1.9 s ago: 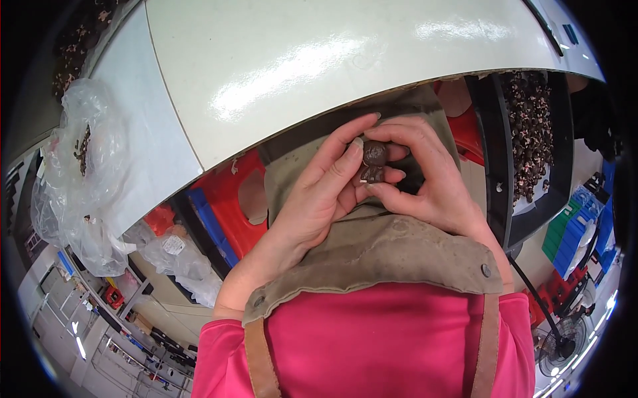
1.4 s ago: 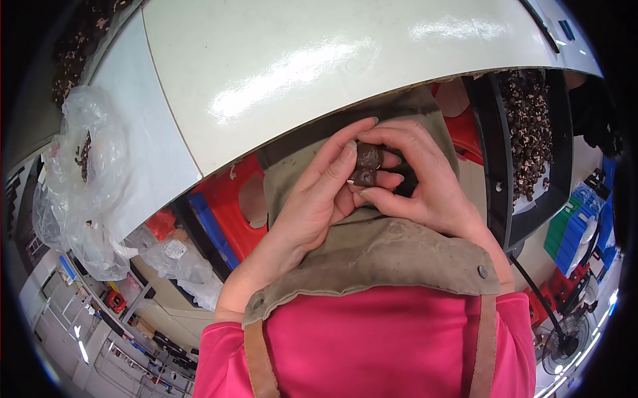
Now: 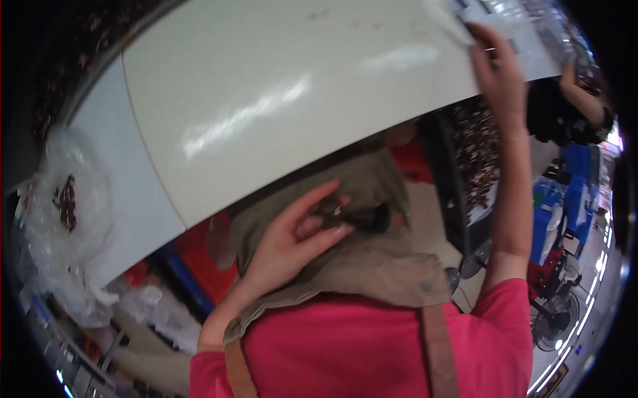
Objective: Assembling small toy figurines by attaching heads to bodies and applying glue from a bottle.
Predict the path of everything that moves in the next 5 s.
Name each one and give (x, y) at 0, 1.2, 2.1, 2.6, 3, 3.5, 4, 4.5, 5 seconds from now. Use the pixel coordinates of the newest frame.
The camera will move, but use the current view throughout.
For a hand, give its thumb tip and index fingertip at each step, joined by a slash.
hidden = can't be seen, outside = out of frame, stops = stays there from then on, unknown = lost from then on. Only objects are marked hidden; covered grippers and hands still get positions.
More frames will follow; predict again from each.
small brown monkey figurine: (330, 211) (332, 218) (336, 221) (336, 220) (333, 217) (331, 218) (334, 219) stops
black utility knife: (478, 40) (369, 212) (374, 215) (373, 214) (369, 214) (371, 212) (367, 216) stops
left hand: (337, 232)/(332, 182) (338, 242)/(337, 194) (342, 244)/(341, 197) (342, 241)/(341, 198) (338, 237)/(337, 198) (335, 236)/(335, 197) unknown
right hand: (477, 45)/(476, 29) (381, 230)/(374, 211) (387, 231)/(379, 212) (382, 230)/(376, 213) (380, 229)/(374, 212) (384, 217)/(378, 202) (379, 220)/(369, 207) (385, 225)/(374, 208) (383, 223)/(368, 205)

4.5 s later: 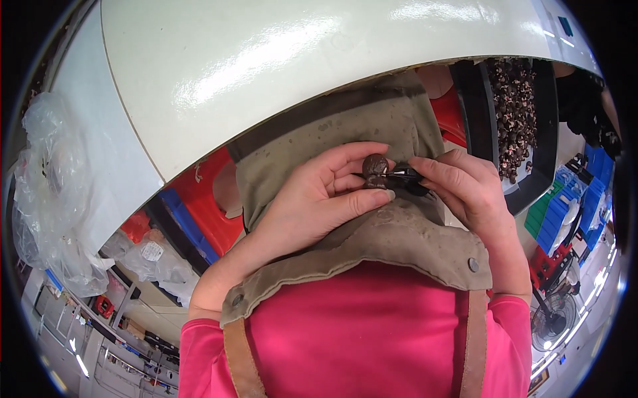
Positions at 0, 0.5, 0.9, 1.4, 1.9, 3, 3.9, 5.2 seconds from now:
black utility knife: (424, 176) (421, 176) (426, 179) (426, 183) (427, 186) (408, 183) (397, 180) (407, 186)
right hand: (428, 183)/(421, 162) (428, 181)/(416, 158) (427, 176)/(413, 166) (427, 192)/(420, 170) (432, 192)/(424, 171) (405, 192)/(405, 173) (392, 193)/(398, 183) (402, 196)/(408, 178)

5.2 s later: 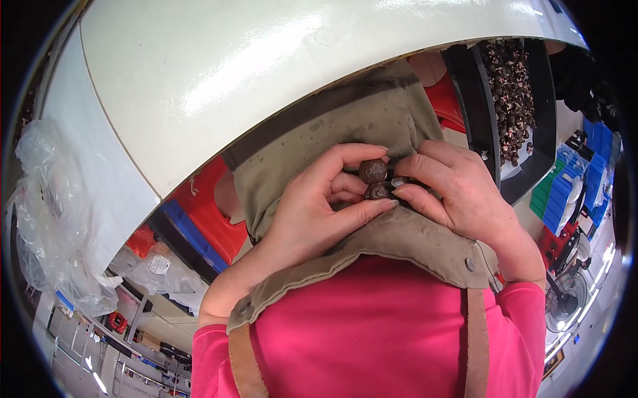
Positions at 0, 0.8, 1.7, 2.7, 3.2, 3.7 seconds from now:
small brown monkey figurine: (375, 179) (373, 178) (369, 181) (359, 185) stops
black utility knife: (409, 182) (404, 183) (399, 182) (384, 185) stops
left hand: (385, 205)/(378, 152) (381, 207)/(379, 153) (380, 207)/(372, 156) (369, 208)/(362, 163) unknown
right hand: (403, 192)/(408, 173) (406, 192)/(407, 176) (392, 195)/(408, 180) (378, 198)/(399, 184) (387, 195)/(392, 179) (383, 193)/(388, 179)

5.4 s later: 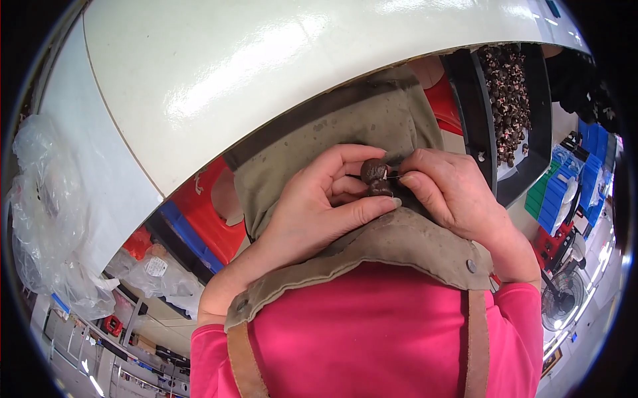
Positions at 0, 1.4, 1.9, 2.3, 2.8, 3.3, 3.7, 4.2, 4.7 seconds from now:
small brown monkey figurine: (376, 177) (392, 188) (362, 189) (334, 194) (344, 195) (369, 171) stops
red-handled paintbrush: hidden hidden hidden hidden hidden (485, 160) (482, 167) (467, 190) (470, 171)
left hand: (384, 205)/(381, 155) (381, 198)/(401, 136) (343, 205)/(376, 135) (313, 210)/(355, 139) (344, 220)/(352, 142) (381, 196)/(377, 138) (384, 192)/(379, 133) (378, 195)/(377, 138) (378, 191)/(374, 134)

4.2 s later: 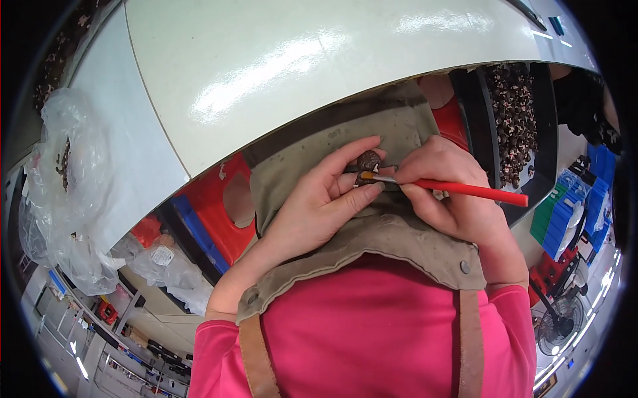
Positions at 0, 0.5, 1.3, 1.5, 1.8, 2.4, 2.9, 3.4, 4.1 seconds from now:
red-handled paintbrush: (451, 187) (453, 171) (442, 159) (441, 172) (478, 145) (453, 157) (437, 165) (471, 137) (483, 139)
left hand: (374, 190)/(376, 142) (374, 186)/(375, 139) (375, 187)/(374, 138) (374, 186)/(376, 139) (373, 187)/(373, 140) (375, 185)/(376, 137) (375, 184)/(376, 139) (376, 180)/(378, 136) (371, 183)/(371, 126)
right hand: (412, 180)/(413, 170) (408, 173)/(411, 163) (408, 167)/(411, 159) (402, 172)/(407, 163) (405, 150)/(410, 134) (407, 169)/(414, 158) (403, 167)/(407, 157) (425, 151)/(425, 141) (456, 138)/(443, 139)

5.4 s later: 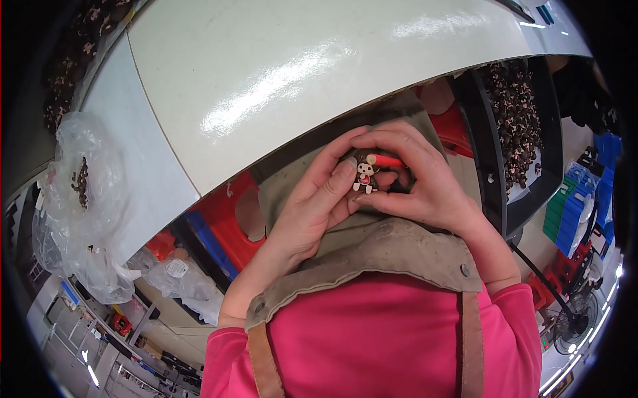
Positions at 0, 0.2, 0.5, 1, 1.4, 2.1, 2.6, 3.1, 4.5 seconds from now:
small brown monkey figurine: (365, 172) (364, 170) (437, 134) (540, 132) hidden hidden hidden hidden hidden
red-handled paintbrush: (393, 163) (394, 160) (462, 132) (551, 144) (555, 144) (552, 136) (533, 128) (558, 134) hidden
left hand: (349, 159)/(361, 131) (349, 158)/(362, 130) (351, 162)/(358, 142) (547, 223)/(563, 215) (577, 185)/(605, 155) unknown
right hand: (370, 193)/(361, 141) (369, 193)/(361, 138) (431, 159)/(443, 109) (538, 133)/(540, 123) (555, 142)/(537, 127) (539, 128)/(537, 119) (518, 122)/(509, 113) (556, 125)/(521, 122) unknown

